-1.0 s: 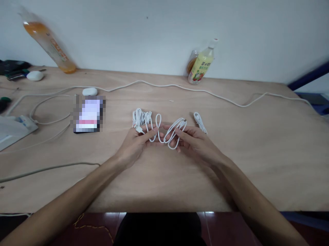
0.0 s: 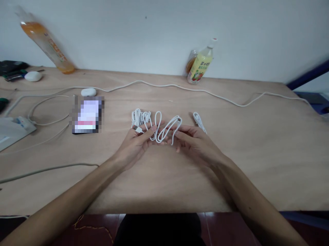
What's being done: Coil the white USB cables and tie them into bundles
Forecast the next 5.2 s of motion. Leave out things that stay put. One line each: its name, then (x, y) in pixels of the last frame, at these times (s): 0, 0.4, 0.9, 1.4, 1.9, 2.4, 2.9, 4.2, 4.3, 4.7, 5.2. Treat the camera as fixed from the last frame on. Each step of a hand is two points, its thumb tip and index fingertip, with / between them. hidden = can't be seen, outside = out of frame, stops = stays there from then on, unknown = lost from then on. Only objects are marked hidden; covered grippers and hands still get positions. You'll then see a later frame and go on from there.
white USB cable: (161, 133) (160, 131) (164, 129) (164, 130) (162, 133) (165, 135) (165, 138) stops
left hand: (161, 125)/(166, 124) (158, 123)/(163, 123) (157, 122)/(162, 122) (164, 131)/(162, 124) (169, 136)/(162, 131) (172, 140)/(169, 137) (169, 138)/(166, 130) (168, 135)/(162, 131) (167, 134)/(162, 132) (172, 137)/(162, 136) (172, 140)/(164, 139)
right hand: (170, 133)/(162, 132) (175, 122)/(168, 136) (180, 120)/(176, 129) (176, 126)/(177, 131) (169, 140)/(165, 138) (176, 129)/(177, 131) (171, 132)/(170, 133) (175, 124)/(181, 130) (173, 125)/(183, 132) (173, 133)/(179, 134) (169, 128)/(172, 129)

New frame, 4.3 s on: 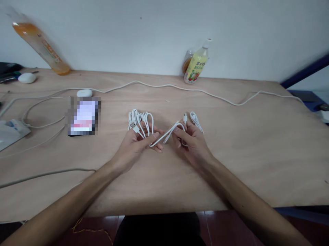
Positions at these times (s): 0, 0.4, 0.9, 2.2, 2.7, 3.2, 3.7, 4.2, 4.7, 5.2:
left hand: (163, 134)/(159, 132) (168, 138)/(159, 137) (169, 141)/(161, 140) (169, 144)/(162, 140) (169, 142)/(163, 135) (172, 149)/(172, 137) (170, 144)/(169, 136) (169, 145)/(168, 139) (171, 147)/(168, 143) (166, 136)/(163, 143)
right hand: (169, 125)/(180, 132) (170, 133)/(175, 134) (166, 129)/(169, 130) (170, 125)/(167, 133) (171, 127)/(169, 126) (171, 124)/(173, 134) (167, 130)/(164, 133) (165, 130)/(164, 142) (160, 136)/(158, 142) (165, 128)/(163, 133)

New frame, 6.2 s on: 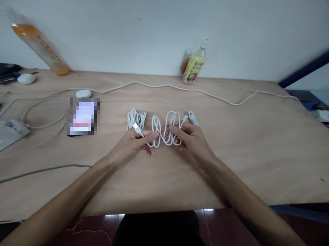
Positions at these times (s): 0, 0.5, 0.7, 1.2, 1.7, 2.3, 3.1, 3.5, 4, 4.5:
left hand: (164, 138)/(160, 144) (161, 132)/(163, 143) (162, 132)/(160, 141) (165, 138)/(156, 147) (162, 129)/(163, 142) (160, 130)/(167, 133) (163, 135)/(167, 132) (162, 134)/(166, 130) (156, 130)/(162, 129) (156, 130)/(163, 131)
right hand: (167, 125)/(165, 129) (164, 129)/(165, 138) (165, 128)/(165, 137) (163, 131)/(166, 140) (163, 129)/(162, 135) (162, 130)/(164, 138) (164, 128)/(162, 134) (163, 128)/(162, 137) (172, 118)/(169, 131) (174, 118)/(173, 132)

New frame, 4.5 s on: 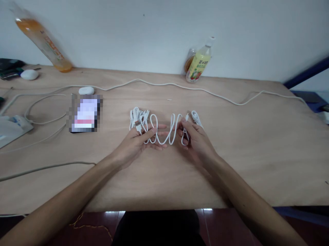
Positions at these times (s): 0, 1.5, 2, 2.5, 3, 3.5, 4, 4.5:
right hand: (178, 116)/(176, 131) (167, 125)/(167, 133) (173, 122)/(169, 121) (179, 115)/(169, 125) (172, 123)/(169, 126) (178, 117)/(168, 125) (174, 122)/(172, 119) (175, 122)/(170, 118)

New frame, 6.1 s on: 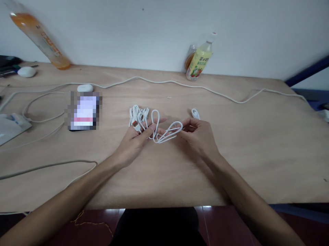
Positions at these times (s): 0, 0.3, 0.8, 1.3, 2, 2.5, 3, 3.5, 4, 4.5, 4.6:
white USB cable: (160, 131) (155, 128) (156, 127) (154, 122) (158, 125) (157, 126) (159, 129) (161, 134) (163, 133) (164, 136) (164, 136)
left hand: (158, 123)/(165, 120) (150, 119)/(158, 115) (152, 121)/(159, 115) (146, 119)/(152, 107) (152, 121)/(158, 112) (167, 132)/(160, 116) (167, 133)/(165, 125) (172, 140)/(173, 126) (173, 142)/(172, 124) (174, 143)/(175, 129) (174, 144)/(176, 130)
right hand: (170, 128)/(177, 130) (177, 124)/(177, 124) (173, 122)/(180, 125) (180, 112)/(184, 133) (167, 123)/(162, 126) (165, 125)/(162, 130) (168, 123)/(161, 128) (168, 123)/(166, 134) (168, 126)/(164, 126) (176, 120)/(166, 118) (176, 120)/(167, 118)

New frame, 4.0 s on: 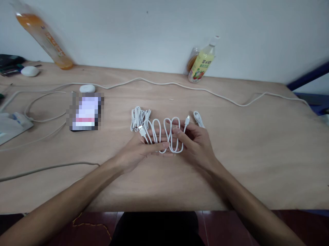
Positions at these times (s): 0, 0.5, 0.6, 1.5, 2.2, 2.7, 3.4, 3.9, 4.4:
left hand: (175, 144)/(175, 126) (176, 146)/(178, 131) (177, 147)/(178, 132) (175, 152)/(179, 137) (176, 152)/(179, 137) (174, 153)/(177, 139) (176, 150)/(179, 135) (174, 147)/(177, 126) (174, 147)/(178, 134)
right hand: (170, 128)/(166, 128) (179, 122)/(168, 120) (179, 123)/(169, 120) (179, 126)/(169, 127) (179, 126)/(170, 128) (180, 126)/(169, 127) (179, 125)/(170, 118) (178, 127)/(169, 119) (177, 130)/(167, 125)

